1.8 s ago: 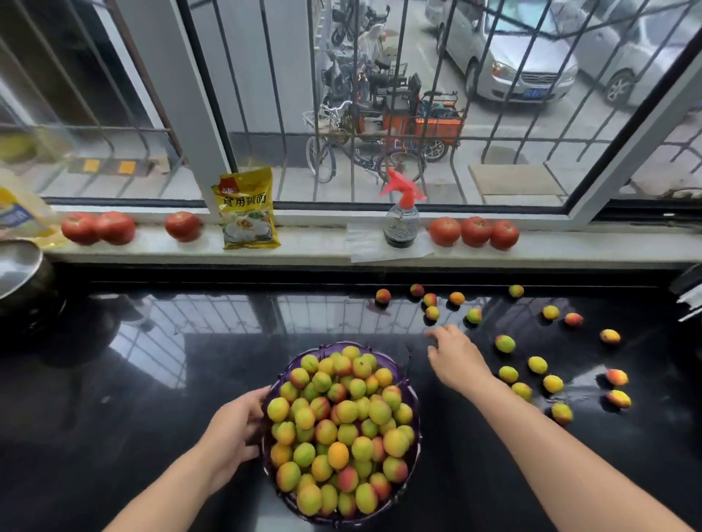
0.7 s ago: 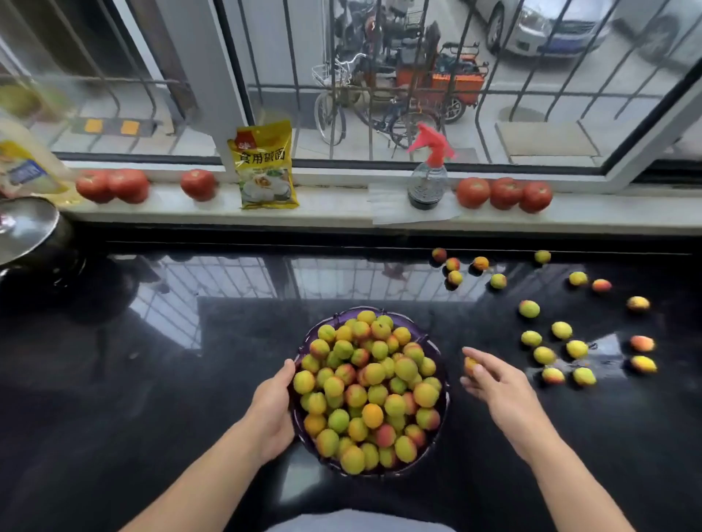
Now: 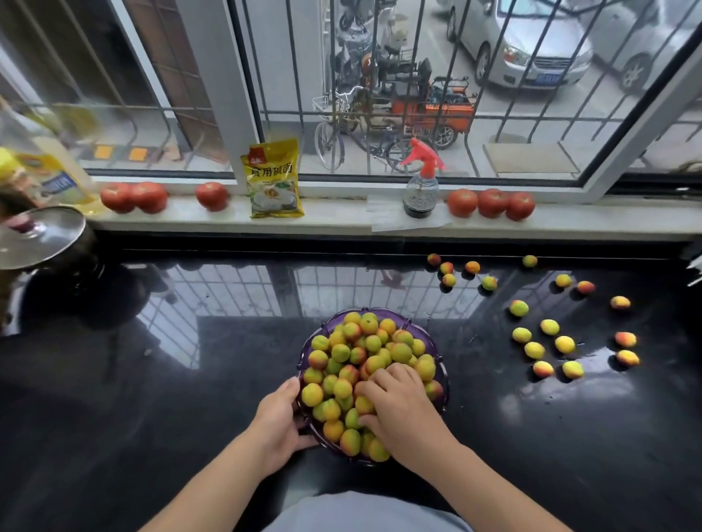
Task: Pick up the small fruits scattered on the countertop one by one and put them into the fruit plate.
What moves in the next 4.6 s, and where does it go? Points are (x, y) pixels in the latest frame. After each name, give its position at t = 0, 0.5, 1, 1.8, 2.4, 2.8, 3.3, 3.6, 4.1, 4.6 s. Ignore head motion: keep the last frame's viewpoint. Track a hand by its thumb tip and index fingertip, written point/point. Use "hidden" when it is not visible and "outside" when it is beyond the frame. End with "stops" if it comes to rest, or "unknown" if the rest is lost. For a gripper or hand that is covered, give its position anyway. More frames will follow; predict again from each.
small yellow apricot: (449, 281) (449, 281) (449, 281) (473, 360) (384, 397) (372, 382) hidden hidden hidden hidden
dark red and green apricot: (433, 260) (433, 260) (433, 260) (433, 260) (433, 260) (433, 260) (433, 260) (433, 260) (422, 280) (464, 363)
left hand: (296, 381)/(319, 379) (296, 381)/(319, 377) (297, 379)/(316, 366) (294, 379)/(312, 365) stops
right hand: (358, 430)/(357, 399) (367, 406)/(368, 367) (454, 300)/(460, 295) (466, 364)/(464, 348) (379, 396)/(371, 371) (373, 385)/(366, 373) (452, 321)/(446, 311) (440, 281)/(439, 264) (423, 286)/(424, 279) (467, 369)/(459, 343)

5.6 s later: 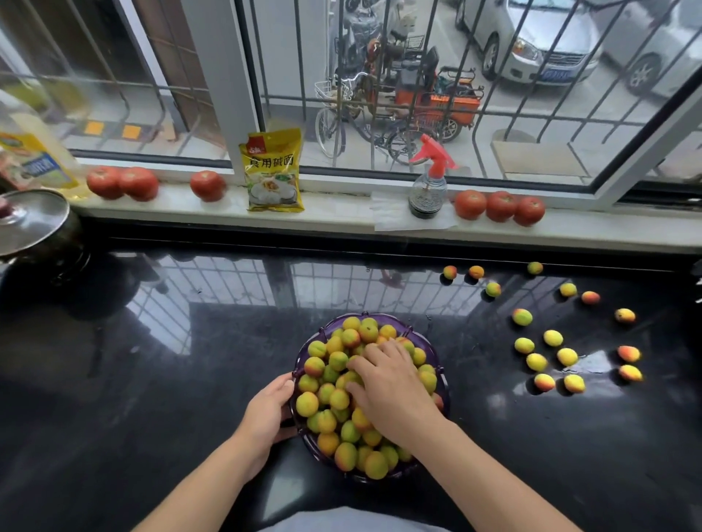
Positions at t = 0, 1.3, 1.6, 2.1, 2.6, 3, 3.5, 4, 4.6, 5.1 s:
red and yellow apricot: (449, 272) (460, 354) (486, 392) (432, 384) (408, 376) hidden hidden hidden hidden hidden
orange apricot: (476, 272) (476, 272) (476, 272) (476, 272) (476, 272) (476, 272) (476, 272) (470, 279) (459, 369) (440, 396)
right hand: (346, 377)/(346, 363) (447, 353)/(452, 349) (470, 387)/(467, 377) (434, 387)/(422, 367) (403, 384)/(391, 362) (411, 379)/(400, 359) (473, 291)/(475, 269) (470, 295)/(469, 285) (453, 364)/(447, 359) (435, 395)/(431, 385)

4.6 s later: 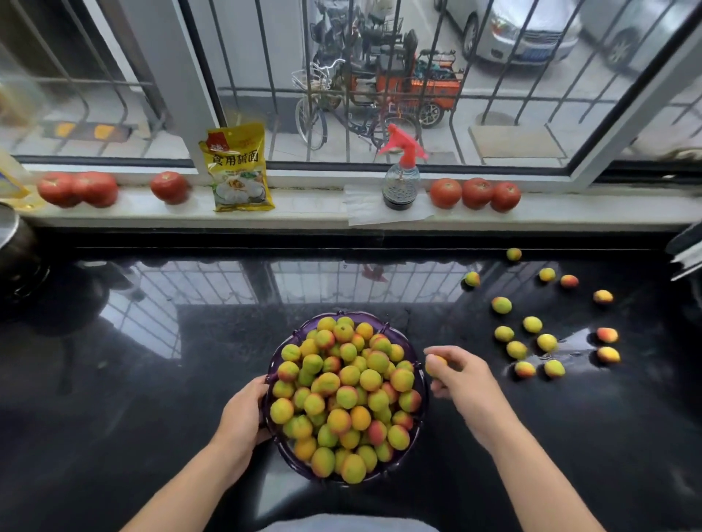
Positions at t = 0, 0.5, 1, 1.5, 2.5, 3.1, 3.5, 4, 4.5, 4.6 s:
orange apricot: (435, 364) (416, 394) (402, 415) stops
green apricot with red blush: (472, 280) (472, 280) (472, 280) (472, 280) (433, 346) (415, 391) (384, 424) stops
yellow apricot with red end: (524, 370) (524, 370) (524, 370) (524, 370) (524, 370) (524, 370) (524, 370) (524, 370) (517, 370) (501, 382)
right hand: (429, 359)/(423, 355) (410, 394)/(407, 383) (394, 420)/(395, 401) (408, 400)/(409, 388) (425, 351)/(425, 340) (409, 402)/(409, 380) (375, 444)/(378, 413) (418, 399)/(426, 377) (509, 372)/(521, 372) (493, 382)/(502, 378)

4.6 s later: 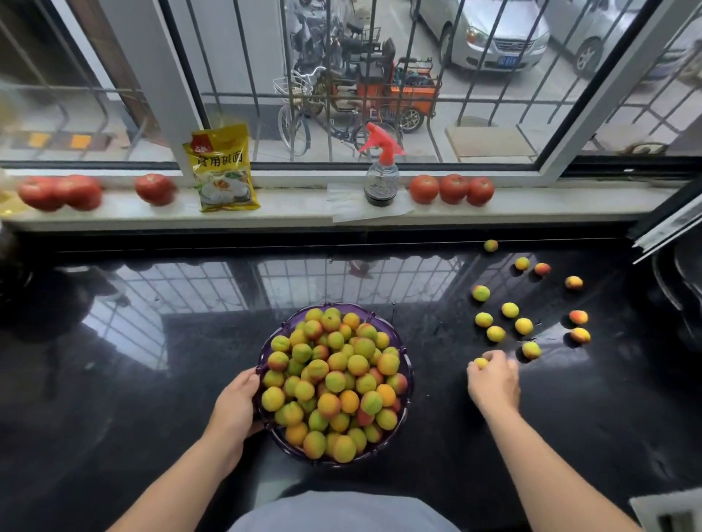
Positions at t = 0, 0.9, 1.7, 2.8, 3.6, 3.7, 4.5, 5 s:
yellow apricot with red end: (482, 364) (350, 423) hidden hidden hidden hidden hidden hidden
yellow apricot: (495, 333) (495, 333) (496, 332) (365, 315) stops
yellow-green apricot: (484, 319) (484, 319) (484, 319) (484, 319) hidden hidden (425, 369) (389, 336)
right hand: (475, 364)/(483, 361) (351, 437)/(345, 418) (481, 348)/(495, 327) (361, 318)/(363, 303) (454, 314)/(457, 302) (476, 324)/(480, 307) (417, 378)/(421, 355) (382, 336)/(384, 321)

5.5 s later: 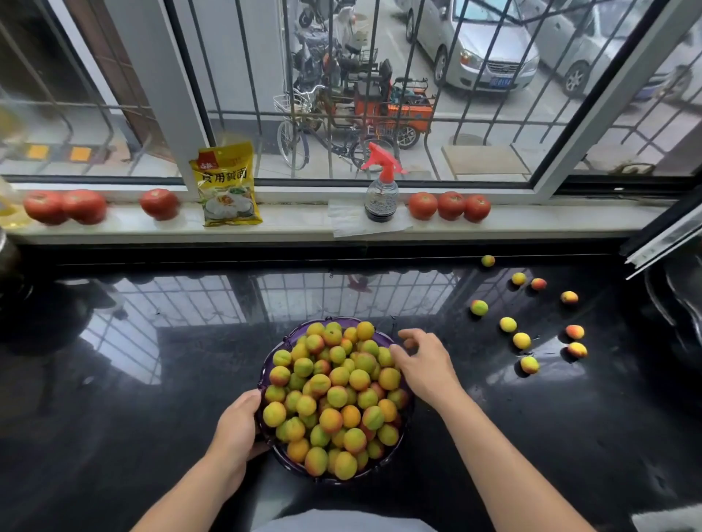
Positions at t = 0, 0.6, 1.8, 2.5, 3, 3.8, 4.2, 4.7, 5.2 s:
yellow-green apricot with blush: (529, 364) (535, 364) (370, 342) hidden hidden hidden hidden hidden hidden
large green apricot: (478, 307) (478, 307) (478, 307) (478, 307) (481, 305) (432, 397) (397, 376) (423, 374) (380, 358)
left hand: (257, 394)/(277, 395) (260, 392)/(280, 391) (256, 394)/(279, 397) (257, 393)/(278, 393) (261, 393)/(281, 392) (258, 395)/(278, 392) (254, 390)/(274, 378) (270, 423)/(285, 379) (267, 425)/(281, 387)
right hand: (393, 344)/(398, 333) (513, 375)/(529, 347) (369, 345)/(362, 322) (381, 328)/(385, 319) (463, 318)/(474, 293) (418, 397)/(422, 384) (382, 389)/(380, 368) (415, 374)/(411, 361) (377, 365)/(373, 341)

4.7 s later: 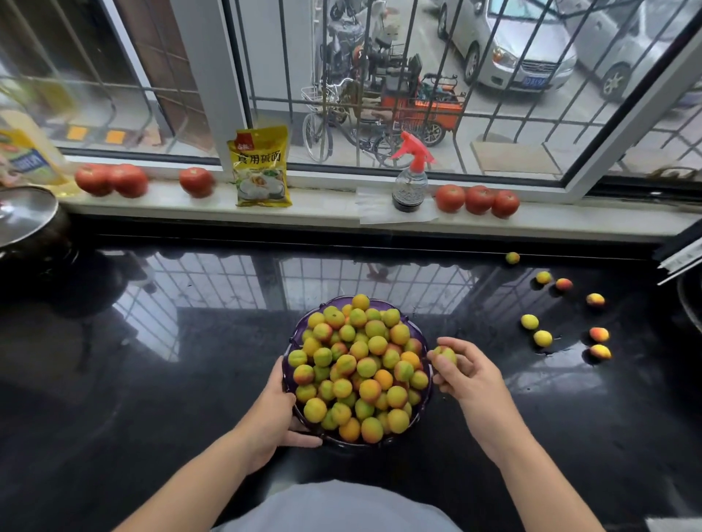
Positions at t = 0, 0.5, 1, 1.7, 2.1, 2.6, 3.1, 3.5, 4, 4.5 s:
purple fruit plate: (358, 373) (356, 372) (356, 373) (355, 368) (364, 361) stops
large green apricot: (444, 358) (401, 341) (400, 340) (340, 347) stops
golden yellow apricot: (543, 338) (543, 338) (543, 338) (543, 338) (521, 359) (493, 385) (382, 403) (356, 395) (375, 380) (375, 380)
left hand: (293, 393)/(309, 353) (290, 395)/(304, 361) (289, 397)/(306, 362) (301, 407)/(311, 367) (322, 414)/(323, 374) (325, 417)/(334, 374) (345, 429)/(340, 380) (349, 427)/(338, 398) (336, 426)/(343, 395) (336, 426)/(342, 391)
right hand: (437, 356)/(434, 344) (399, 346)/(396, 324) (397, 347)/(395, 321) (391, 336)/(387, 314) (524, 347)/(532, 325) (486, 385)/(492, 377) (375, 416)/(379, 386) (351, 412)/(357, 388) (390, 394)/(390, 370) (516, 342)/(519, 315)

